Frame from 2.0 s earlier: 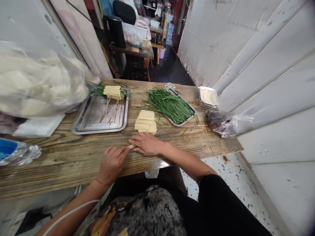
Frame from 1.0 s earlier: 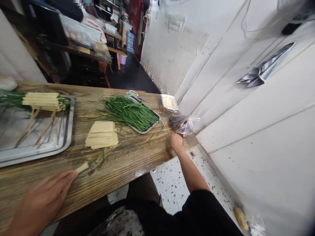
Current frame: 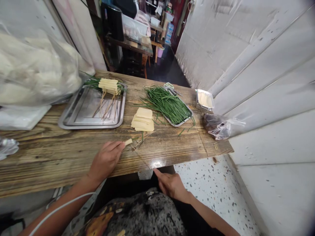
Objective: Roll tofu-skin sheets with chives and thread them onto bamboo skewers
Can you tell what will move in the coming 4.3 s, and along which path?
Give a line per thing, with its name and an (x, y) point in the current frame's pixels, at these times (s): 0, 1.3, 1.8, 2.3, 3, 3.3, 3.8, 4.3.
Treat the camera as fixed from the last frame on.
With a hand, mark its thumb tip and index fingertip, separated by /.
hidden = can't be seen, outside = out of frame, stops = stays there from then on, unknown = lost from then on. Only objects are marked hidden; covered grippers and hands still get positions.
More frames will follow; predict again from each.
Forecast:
tofu-skin roll with chives: (128, 142) (128, 142) (129, 142) (128, 143) (132, 144) (162, 134) stops
bamboo skewer: (144, 160) (141, 158) (140, 158) (139, 156) (145, 151) (173, 144) (175, 144) (176, 146)
left hand: (121, 149)/(127, 146) (121, 148)/(128, 145) (120, 149)/(128, 145) (120, 149)/(128, 145) (128, 151)/(129, 137) (126, 150)/(126, 136) (124, 152)/(126, 138) (124, 149)/(128, 142)
right hand: (159, 182)/(152, 169) (154, 181)/(148, 168) (153, 180)/(147, 167) (151, 175)/(146, 163) (151, 164)/(146, 151) (174, 154)/(172, 145) (175, 145)/(175, 142) (148, 120)/(147, 116)

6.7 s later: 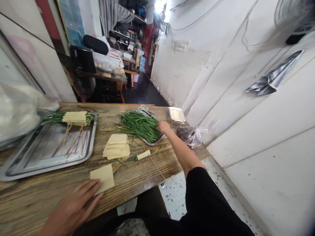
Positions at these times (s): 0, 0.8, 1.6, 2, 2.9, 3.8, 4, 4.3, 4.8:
small bunch of green chives: hidden hidden (159, 122) (160, 116) (107, 140) (101, 151) (103, 147) (101, 147) (95, 155)
left hand: (98, 195)/(104, 184) (98, 195)/(104, 183) (91, 188)/(101, 176) (96, 156)/(103, 146) unknown
right hand: (155, 129)/(157, 126) (154, 132)/(156, 128) (163, 125)/(166, 127) (171, 118)/(170, 120) (117, 139)/(122, 142) (104, 153)/(105, 156) (102, 150)/(105, 152) (105, 151)/(111, 154) (85, 145)/(95, 158)

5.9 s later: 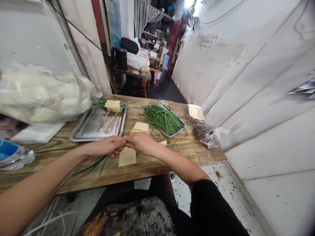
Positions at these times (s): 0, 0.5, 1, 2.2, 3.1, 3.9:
square tofu-skin sheet: (127, 157) (127, 157) (127, 157) (127, 157) (125, 148) (125, 147)
small bunch of green chives: (103, 159) (125, 142) (123, 141) (119, 149) (129, 159) (127, 159)
left hand: (132, 144)/(121, 147) (127, 142)/(119, 150) (126, 130)/(124, 138) (123, 129)/(128, 150) (119, 164)/(126, 161) (121, 162)/(127, 161)
right hand: (124, 144)/(126, 144) (131, 141)/(131, 143) (123, 147)/(122, 147) (123, 152)/(122, 151) (132, 160)/(130, 161) (128, 163)/(131, 163)

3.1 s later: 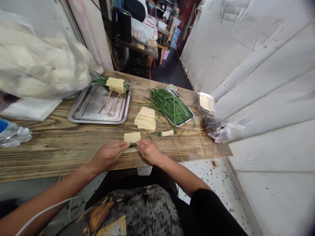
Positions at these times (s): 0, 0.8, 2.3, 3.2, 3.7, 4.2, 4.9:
left hand: (123, 151)/(130, 148) (125, 148)/(131, 147) (128, 154)/(132, 151) (127, 151)/(132, 151) (129, 146)/(132, 148) (130, 145)/(131, 147) (126, 150)/(131, 149)

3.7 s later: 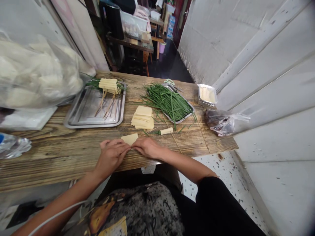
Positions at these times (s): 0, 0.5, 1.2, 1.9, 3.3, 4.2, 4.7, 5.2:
right hand: (133, 148)/(131, 150) (134, 150)/(132, 150) (132, 147)/(136, 149) (132, 147)/(136, 148) (130, 146)/(135, 148) (131, 145)/(137, 146) (130, 144)/(134, 144) (132, 147)/(132, 146)

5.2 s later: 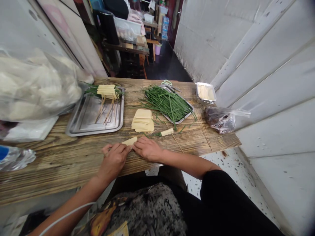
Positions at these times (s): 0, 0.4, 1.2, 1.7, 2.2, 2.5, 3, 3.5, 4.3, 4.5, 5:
tofu-skin roll with chives: (167, 132) (167, 132) (167, 132) (167, 132) (167, 132) (167, 132) (167, 132) (167, 132) (141, 154) stops
bamboo skewer: (178, 144) (178, 144) (178, 144) (178, 144) (178, 144) (178, 144) (178, 144) (176, 137) (151, 157) stops
left hand: (127, 151)/(132, 149) (126, 154)/(132, 149) (127, 150)/(131, 149) (126, 154)/(131, 148) (129, 151)/(129, 141) (130, 148)/(127, 137) (125, 148)/(131, 142) (125, 145)/(132, 140) (129, 140)/(131, 140) stops
right hand: (133, 150)/(134, 149) (132, 149)/(136, 150) (134, 153)/(129, 149) (135, 154)/(128, 146) (132, 150)/(128, 141) (132, 148)/(127, 139) (134, 146)/(129, 136) (178, 140)/(176, 142) (155, 160)/(153, 162) stops

